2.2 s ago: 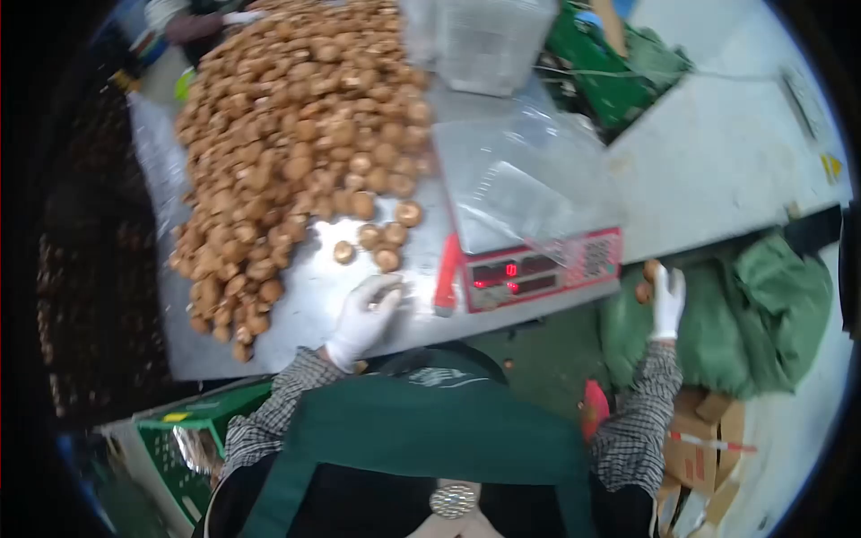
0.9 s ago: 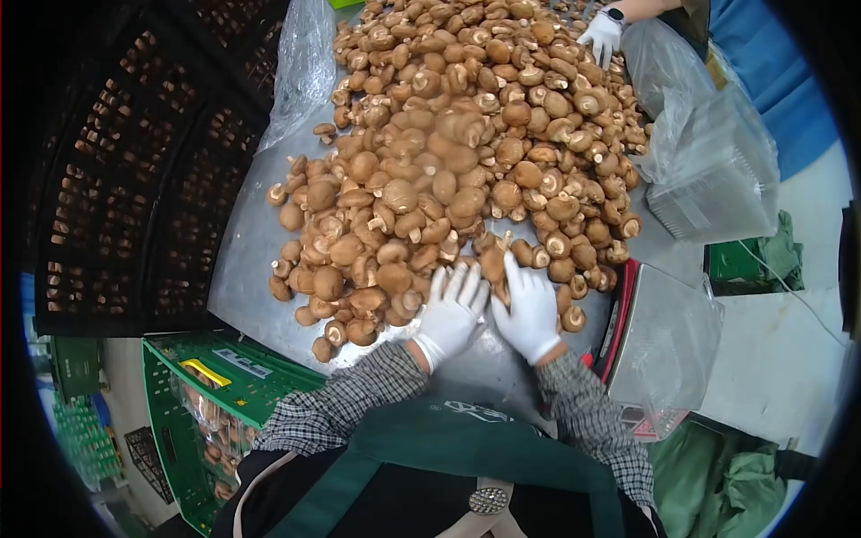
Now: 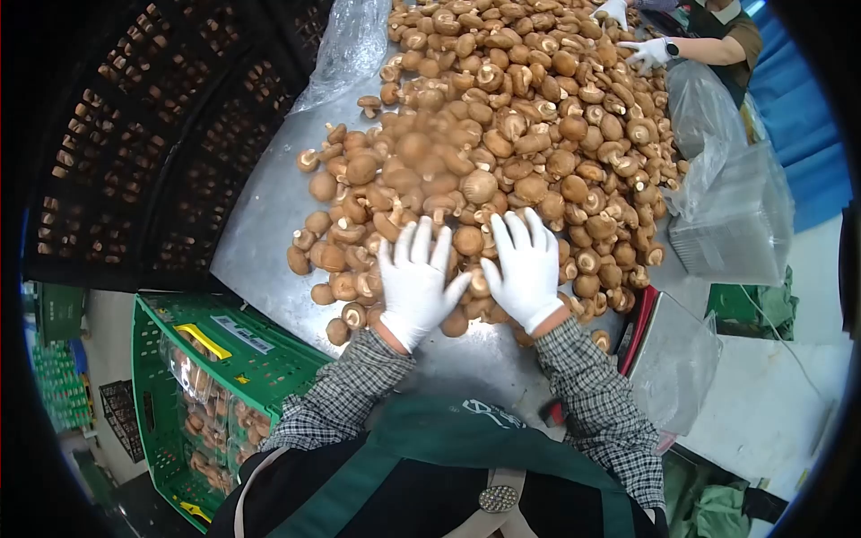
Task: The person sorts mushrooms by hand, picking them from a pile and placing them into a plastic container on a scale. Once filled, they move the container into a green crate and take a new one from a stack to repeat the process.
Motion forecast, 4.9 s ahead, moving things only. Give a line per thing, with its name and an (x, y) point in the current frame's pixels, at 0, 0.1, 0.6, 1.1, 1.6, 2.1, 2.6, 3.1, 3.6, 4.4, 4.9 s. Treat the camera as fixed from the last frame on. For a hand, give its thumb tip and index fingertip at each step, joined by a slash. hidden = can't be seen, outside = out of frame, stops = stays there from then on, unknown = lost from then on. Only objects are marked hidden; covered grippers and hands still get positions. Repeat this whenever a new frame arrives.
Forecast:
pair of brown mushrooms: hidden hidden hidden hidden hidden (528, 291) (697, 474) hidden hidden hidden hidden
brown mushroom: hidden hidden hidden (517, 402) (517, 402) (517, 402) (523, 406) (519, 399) (521, 399) (556, 410) (556, 413)
left hand: (464, 276)/(444, 227) (493, 294)/(481, 247) (530, 390)/(550, 352) (510, 376)/(520, 358) (471, 284)/(467, 261) (485, 336)/(492, 320) (550, 451)/(560, 434) (484, 349)/(499, 319) (488, 377)/(492, 370) (504, 331)/(504, 304) (530, 426)/(544, 377)
right hand: (487, 259)/(499, 217) (515, 276)/(523, 238) (534, 240)/(539, 213) (552, 264)/(555, 247) (530, 246)/(536, 216) (531, 318)/(538, 296) (699, 483)/(710, 477) (692, 465)/(703, 452) (518, 429)/(527, 406) (582, 425)/(565, 417) (590, 430)/(562, 422)

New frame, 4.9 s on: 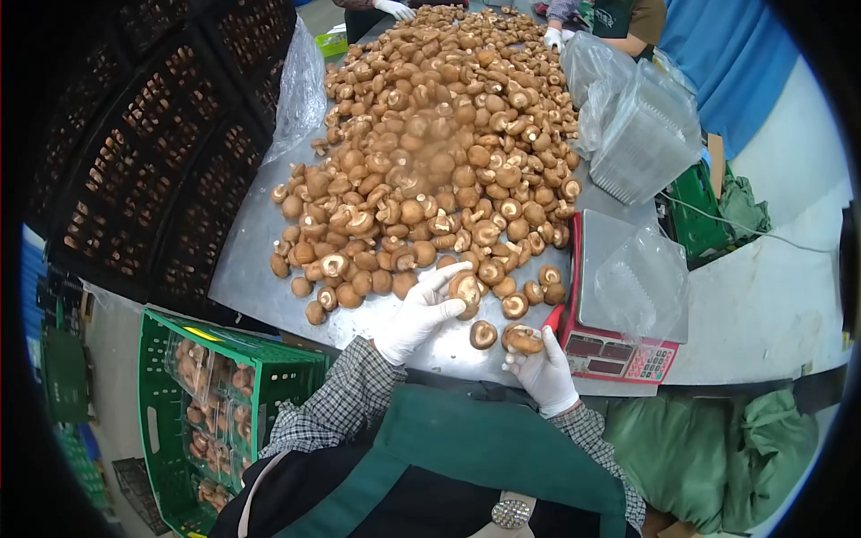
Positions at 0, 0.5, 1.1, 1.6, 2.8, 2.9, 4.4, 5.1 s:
brown mushroom: (523, 340) (530, 378) (677, 406) hidden hidden hidden hidden hidden
brown mushroom: (464, 292) (543, 356) (692, 396) hidden hidden hidden hidden hidden
mushroom with scuffed cap: hidden hidden hidden (473, 301) (427, 320) (429, 323) (380, 358) (678, 333)
left hand: (464, 305)/(469, 269) (543, 377)/(555, 339) (538, 358)/(539, 328) (468, 309)/(472, 292) (420, 336)/(426, 301) (423, 340)/(427, 306) (357, 351)/(377, 343) (390, 313)/(391, 299)
right hand: (549, 329)/(519, 329) (570, 355)/(535, 350) (705, 399)/(690, 385) (601, 368)/(605, 346) (447, 321)/(439, 303) (451, 329)/(443, 309) (425, 297)/(425, 279) (692, 337)/(685, 311)

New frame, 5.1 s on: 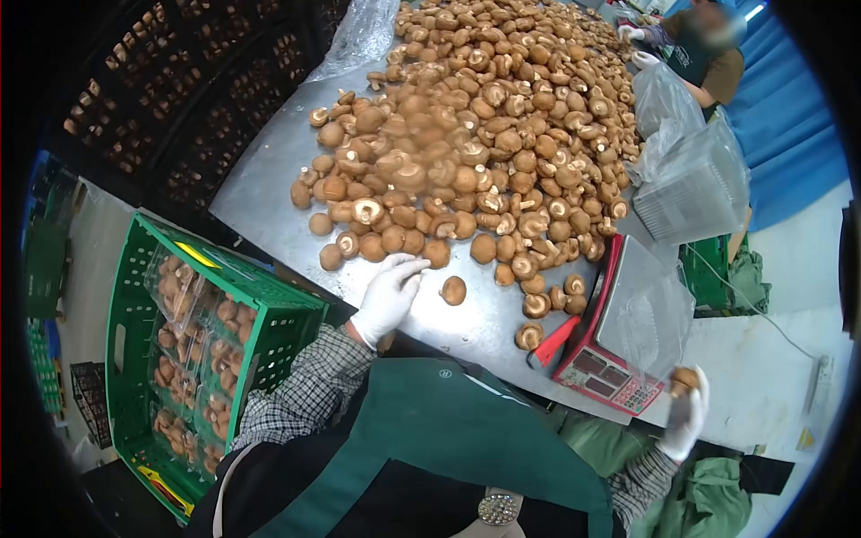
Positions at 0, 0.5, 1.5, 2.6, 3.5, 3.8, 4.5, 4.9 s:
small handful of mushrooms: hidden (456, 292) (436, 298) (450, 322) (446, 300) (628, 309) (648, 330) (648, 330)
brown mushroom: hidden hidden hidden (512, 293) (651, 353) (678, 410) hidden hidden
left hand: (421, 281)/(425, 267) (460, 313)/(463, 278) (446, 297)/(447, 282) (431, 308)/(484, 306) (442, 287)/(469, 280) (633, 360)/(654, 321) (592, 270)/(590, 262) (536, 309)/(559, 293)
right hand: (695, 390)/(693, 364) (594, 342)/(605, 318) (508, 305)/(506, 292) (535, 303)/(507, 277) (649, 359)/(649, 338) (683, 421)/(701, 418) (593, 387)/(599, 374) (527, 347)/(539, 324)

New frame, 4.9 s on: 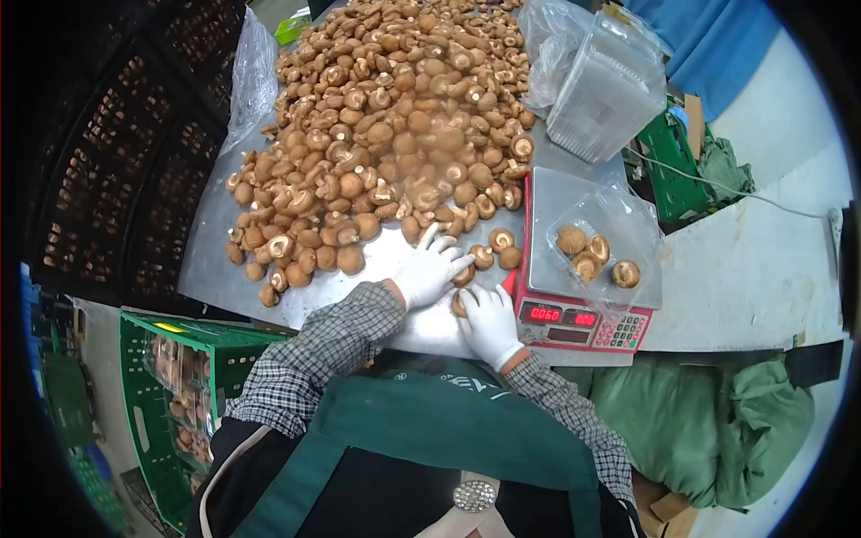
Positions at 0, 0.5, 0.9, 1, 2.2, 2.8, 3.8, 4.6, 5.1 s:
round brown mushroom: (461, 304) (471, 284) (461, 291) (459, 293) (457, 282) (482, 317) hidden hidden hidden
round brown mushroom: (461, 273) (415, 274) (406, 273) (406, 270) (405, 302) (408, 296) (406, 330) (365, 324) hidden
handful of brown mushrooms: hidden hidden hidden hidden hidden hidden (420, 301) (372, 300) (340, 335)
left hand: (454, 278)/(473, 253) (392, 274)/(415, 256) (375, 266)/(412, 263) (377, 264)/(413, 261) (351, 257)/(413, 258) (379, 251)/(418, 258) (413, 294)/(427, 293) (340, 278)/(379, 281) (323, 315)/(333, 342)
right hand: (462, 318)/(464, 292) (495, 287)/(466, 275) (482, 296)/(457, 275) (472, 308)/(459, 278) (450, 303)/(462, 252) (492, 328)/(486, 290) (511, 334)/(504, 317) (410, 257)/(402, 230) (352, 260)/(340, 229)

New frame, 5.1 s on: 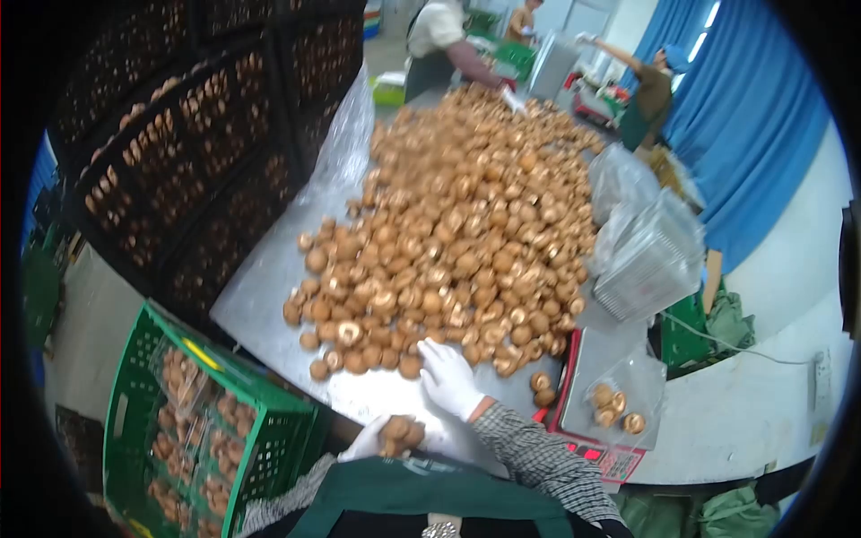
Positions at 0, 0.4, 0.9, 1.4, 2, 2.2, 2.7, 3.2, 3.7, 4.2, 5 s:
handful of brown mushrooms: (400, 434) (384, 433) (408, 420) (413, 422) (420, 428) (413, 429) (412, 429) (417, 423) (417, 423) (419, 426) (431, 430)
left hand: (387, 413)/(391, 438) (363, 408)/(385, 426) (401, 388)/(442, 398) (401, 395)/(443, 401) (424, 414)/(433, 425) (414, 410)/(429, 421) (399, 406)/(435, 415) (405, 400)/(440, 409) (407, 398)/(440, 410) (410, 399)/(443, 406) (428, 399)/(455, 409)
right hand: (425, 373)/(423, 344) (435, 354)/(433, 331) (456, 404)/(449, 381) (489, 362)/(513, 335) (490, 369)/(503, 345) (487, 374)/(499, 352) (490, 373)/(502, 355) (512, 365)/(505, 361) (495, 380)/(508, 368) (520, 377)/(504, 367) (502, 399)/(524, 374)

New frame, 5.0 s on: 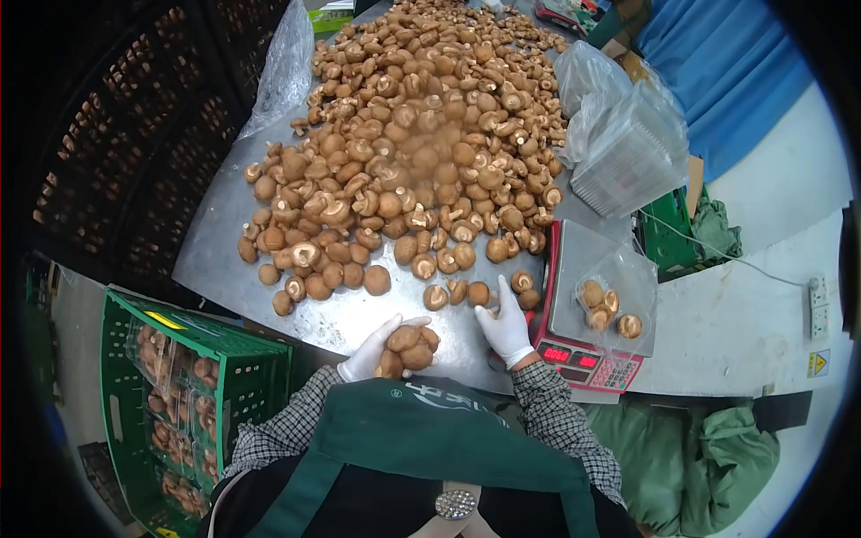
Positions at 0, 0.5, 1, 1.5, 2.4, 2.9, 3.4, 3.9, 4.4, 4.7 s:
handful of brown mushrooms: (408, 350) (434, 352) (435, 347) (439, 356) (633, 333) (604, 308) stops
brown mushroom: (478, 293) (459, 308) (445, 299) (458, 316) hidden hidden hidden hidden hidden hidden
white-stemmed brown mushroom: hidden hidden hidden hidden hidden (633, 341) (630, 339) (660, 354) (658, 354) (682, 375)
light brown mushroom: hidden hidden hidden hidden hidden (641, 305) (641, 305) (651, 303) (674, 323) (702, 368)
left hand: (396, 313)/(429, 322) (435, 317)/(461, 330) (437, 305)/(466, 324) (449, 322)/(480, 338) (631, 336)/(650, 326) (634, 254)/(635, 232) (623, 311)/(633, 288) (648, 306)/(651, 291) (668, 326)/(672, 308) (698, 275)/(698, 245)
right hand: (482, 305)/(502, 275) (468, 315)/(462, 262) (499, 274)/(454, 268) (477, 315)/(458, 300) (649, 387)/(654, 368) (656, 368)/(664, 353) (637, 349)/(641, 334) (674, 354)/(671, 345) (660, 357)/(682, 335) (692, 372)/(706, 358)

